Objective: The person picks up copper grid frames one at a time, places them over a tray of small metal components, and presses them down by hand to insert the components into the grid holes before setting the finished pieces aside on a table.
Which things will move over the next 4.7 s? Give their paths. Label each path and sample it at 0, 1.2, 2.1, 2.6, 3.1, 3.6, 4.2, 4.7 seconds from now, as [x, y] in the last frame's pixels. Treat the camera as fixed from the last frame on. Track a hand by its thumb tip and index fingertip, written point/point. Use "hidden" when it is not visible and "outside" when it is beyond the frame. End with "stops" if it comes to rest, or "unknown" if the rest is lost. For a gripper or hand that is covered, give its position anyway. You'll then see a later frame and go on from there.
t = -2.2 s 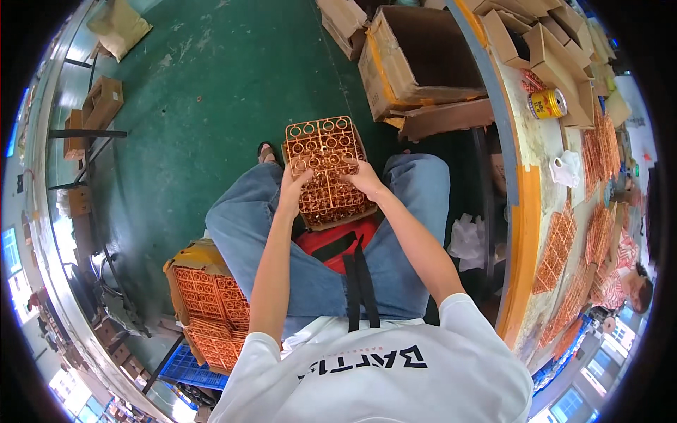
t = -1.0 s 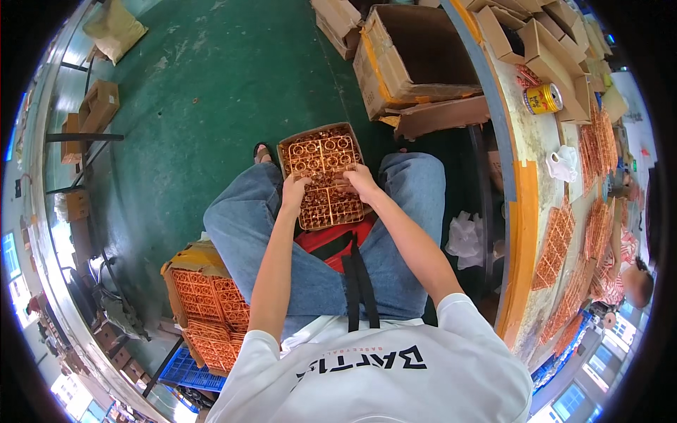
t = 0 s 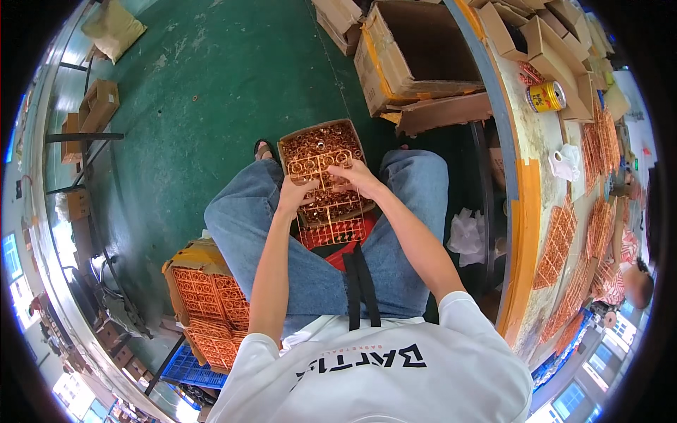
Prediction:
copper grid frame: [326, 199] [328, 194] [312, 196] [309, 176] [516, 269] [535, 327] stops
copper grid frame: [556, 243] [556, 243] [556, 243] [556, 243] [556, 243] [577, 238] [432, 234] [326, 217]
left hand: [312, 182]/[303, 176] [314, 168]/[314, 164] [294, 177]/[298, 167] [284, 156]/[286, 141] [504, 225]/[521, 202] [564, 252]/[573, 255] [426, 172]/[424, 161] [308, 180]/[306, 169]
right hand: [332, 172]/[337, 169] [338, 165]/[339, 161] [328, 174]/[327, 169] [315, 141]/[309, 150] [571, 285]/[564, 273] [577, 302]/[582, 304] [486, 184]/[479, 169] [336, 172]/[338, 180]

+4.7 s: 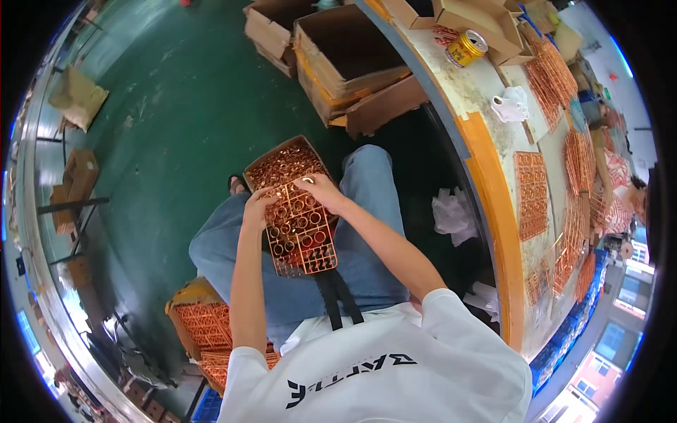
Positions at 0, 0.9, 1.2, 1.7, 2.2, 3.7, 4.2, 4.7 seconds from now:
copper grid frame: [299, 227] [302, 213] [293, 215] [290, 219] [283, 208] [296, 200] [293, 194] [295, 183]
left hand: [276, 197]/[272, 188] [277, 182]/[276, 177] [272, 201]/[263, 194] [274, 198]/[260, 191] [260, 199]/[255, 191] [285, 196]/[278, 195] [275, 188]/[274, 188] [283, 192]/[279, 188]
right hand: [296, 183]/[300, 190] [303, 187]/[303, 182] [296, 194]/[302, 183] [291, 198]/[300, 186] [289, 191]/[290, 194] [302, 192]/[299, 186] [305, 194]/[302, 190] [306, 188]/[310, 186]

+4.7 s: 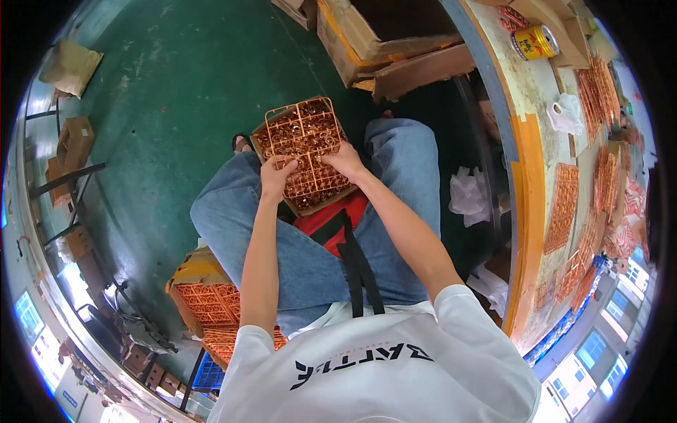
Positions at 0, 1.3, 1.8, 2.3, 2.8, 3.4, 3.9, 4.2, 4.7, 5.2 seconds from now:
copper grid frame: [308, 148] [557, 270] [560, 277] [560, 277] hidden hidden hidden hidden hidden hidden
small copper ring: hidden hidden hidden hidden hidden [165, 109] [177, 117] [198, 133] [203, 135] [211, 132]
left hand: [296, 161]/[291, 156] [267, 206]/[286, 183] [218, 250]/[222, 237] [232, 186]/[237, 184] [272, 164]/[266, 158] [201, 115]/[199, 115] [178, 121]/[178, 120] [201, 134]/[199, 134] [209, 140]/[207, 140] [211, 133]/[208, 131]
right hand: [323, 158]/[327, 156] [534, 252]/[531, 234] [582, 306]/[585, 306] [588, 290]/[590, 289] [412, 202]/[405, 201] [371, 141]/[371, 145] [358, 148]/[355, 152] [405, 147]/[402, 151] [410, 143]/[404, 143] [416, 148]/[409, 146]

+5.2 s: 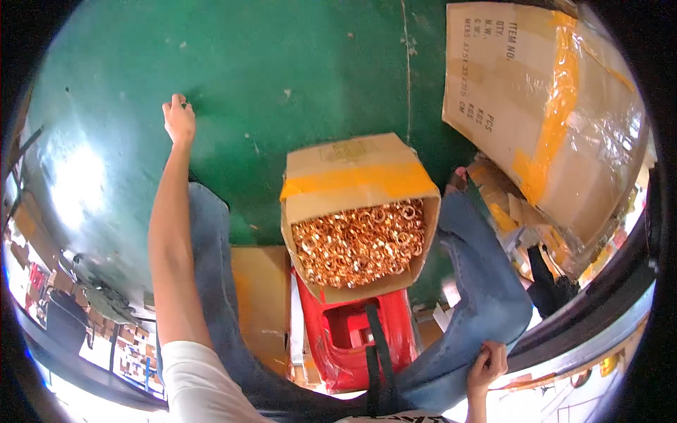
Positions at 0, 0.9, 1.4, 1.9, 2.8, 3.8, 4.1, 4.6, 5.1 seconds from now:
copper grid frame: [535, 363] [535, 363] [526, 370] [573, 355] [546, 381] hidden hidden hidden hidden
white plastic sheet: hidden hidden outside outside outside [386, 413] [396, 422] stops
left hand: [186, 107]/[180, 101] [489, 392]/[496, 392] [487, 386]/[509, 385] [489, 406]/[507, 404] [499, 399]/[499, 394] [473, 324]/[463, 316] [481, 321]/[473, 312] [489, 319]/[487, 305] [477, 328]/[475, 314]
right hand: [489, 352]/[486, 345] [511, 388]/[516, 388] [519, 370]/[523, 358] [565, 362]/[565, 356] [363, 387]/[365, 387] [330, 355]/[345, 350] [320, 357]/[337, 350] [338, 353]/[344, 348] [333, 360]/[337, 356]

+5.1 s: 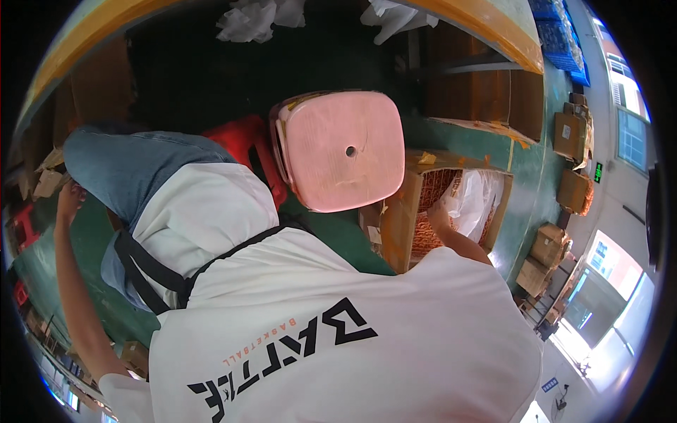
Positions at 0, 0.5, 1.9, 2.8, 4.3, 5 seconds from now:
bunch of copper grid frames: [437, 188] [438, 185] hidden outside stops
right hand: [431, 218]/[432, 209] [416, 189]/[420, 181] unknown

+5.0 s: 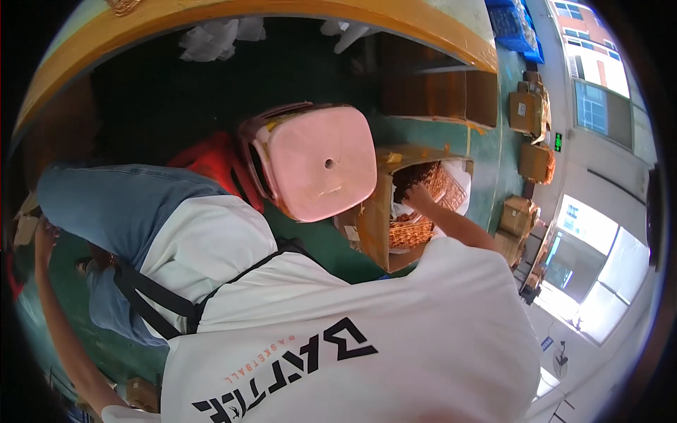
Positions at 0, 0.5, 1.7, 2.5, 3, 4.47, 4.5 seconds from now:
bunch of copper grid frames: [434, 185] [423, 183] [419, 182] [428, 184] [430, 183] outside outside
left hand: [50, 227]/[52, 222] [56, 235]/[60, 234] [60, 228]/[63, 227] [71, 220]/[74, 218] [68, 208]/[72, 205] [316, 22]/[357, 12] [322, 21]/[364, 10]
right hand: [413, 205]/[405, 201] [408, 200]/[402, 182] [408, 201]/[402, 194] [405, 180]/[406, 172] [452, 192]/[443, 179] [447, 165]/[453, 163] [433, 177]/[441, 175]

